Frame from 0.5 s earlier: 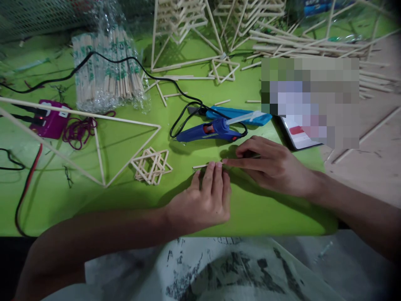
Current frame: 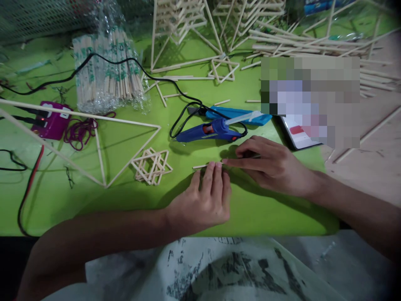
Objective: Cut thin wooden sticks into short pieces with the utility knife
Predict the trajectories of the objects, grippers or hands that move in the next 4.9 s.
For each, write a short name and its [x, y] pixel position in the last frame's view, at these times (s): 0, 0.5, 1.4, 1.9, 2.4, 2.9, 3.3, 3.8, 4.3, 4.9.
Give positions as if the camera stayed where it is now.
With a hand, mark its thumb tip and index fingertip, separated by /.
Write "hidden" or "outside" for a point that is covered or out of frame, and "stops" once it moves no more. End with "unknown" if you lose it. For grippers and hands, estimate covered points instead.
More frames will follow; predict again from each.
thin wooden stick: [221, 163] [221, 163] [221, 163] [221, 163] [221, 163] [222, 163] [222, 163] [222, 163] [221, 163] [230, 163]
right hand: [241, 164]/[224, 164] [242, 164]/[225, 164] [242, 164]/[225, 164] [242, 163]/[224, 164] [242, 163]/[225, 165] [241, 163]/[223, 165] [242, 163]/[225, 164] [242, 164]/[224, 164] [242, 164]/[225, 165] [247, 160]/[242, 157]

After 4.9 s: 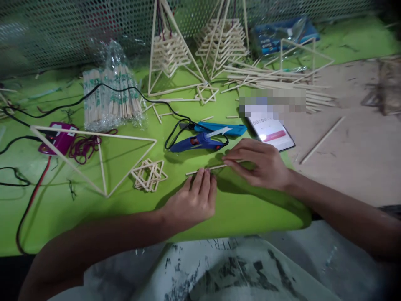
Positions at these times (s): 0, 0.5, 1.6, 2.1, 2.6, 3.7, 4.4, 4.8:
blue utility knife: [222, 129] [221, 130] [257, 160] [241, 179] [243, 190] [235, 197] stops
thin wooden stick: [216, 168] [219, 166] [219, 167] [222, 166] stops
right hand: [228, 164]/[223, 162] [226, 133]/[216, 127] [268, 167]/[258, 151] [252, 202]/[244, 175] [244, 202]/[234, 168] [238, 214]/[231, 176] [239, 218]/[232, 178] [238, 219]/[232, 179]

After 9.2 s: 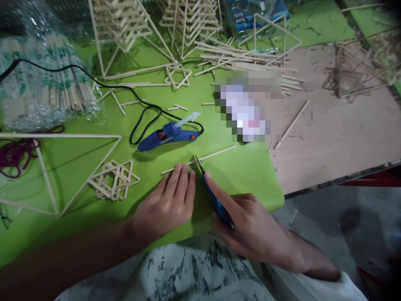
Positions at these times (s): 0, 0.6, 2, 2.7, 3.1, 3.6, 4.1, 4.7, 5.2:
left hand: [188, 190]/[194, 173] [187, 190]/[194, 173] [187, 190]/[194, 173] [188, 190]/[194, 172] [187, 191]/[194, 173] [187, 189]/[194, 172] [185, 188]/[193, 173] [182, 202]/[192, 184] [146, 205]/[159, 189]

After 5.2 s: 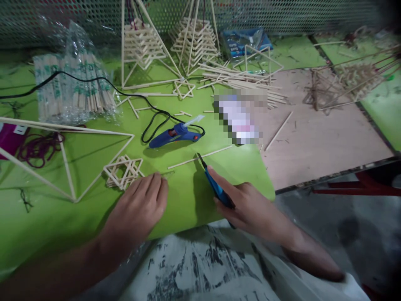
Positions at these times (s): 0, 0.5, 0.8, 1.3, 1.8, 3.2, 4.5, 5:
blue utility knife: [216, 184] [218, 188] [219, 187] [220, 186] [223, 185] [222, 167] [220, 168] [217, 165]
left hand: [156, 193]/[166, 181] [176, 168]/[186, 157] [176, 168]/[187, 154] [178, 169]/[181, 168] [176, 168]/[180, 171] [184, 165]/[195, 155] stops
right hand: [220, 199]/[210, 167] [223, 199]/[210, 167] [223, 199]/[212, 166] [224, 200]/[212, 166] [226, 199]/[213, 165] [231, 180]/[218, 156] [238, 186]/[223, 163] [237, 184]/[219, 161]

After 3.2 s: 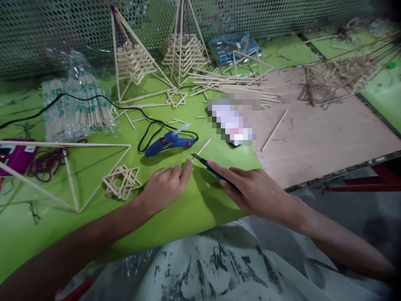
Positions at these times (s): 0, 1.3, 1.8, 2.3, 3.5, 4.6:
right hand: [226, 184]/[211, 161] [234, 189]/[216, 167] [233, 188]/[212, 165] [228, 185]/[210, 165] [225, 182]/[209, 164] [231, 185]/[215, 166]

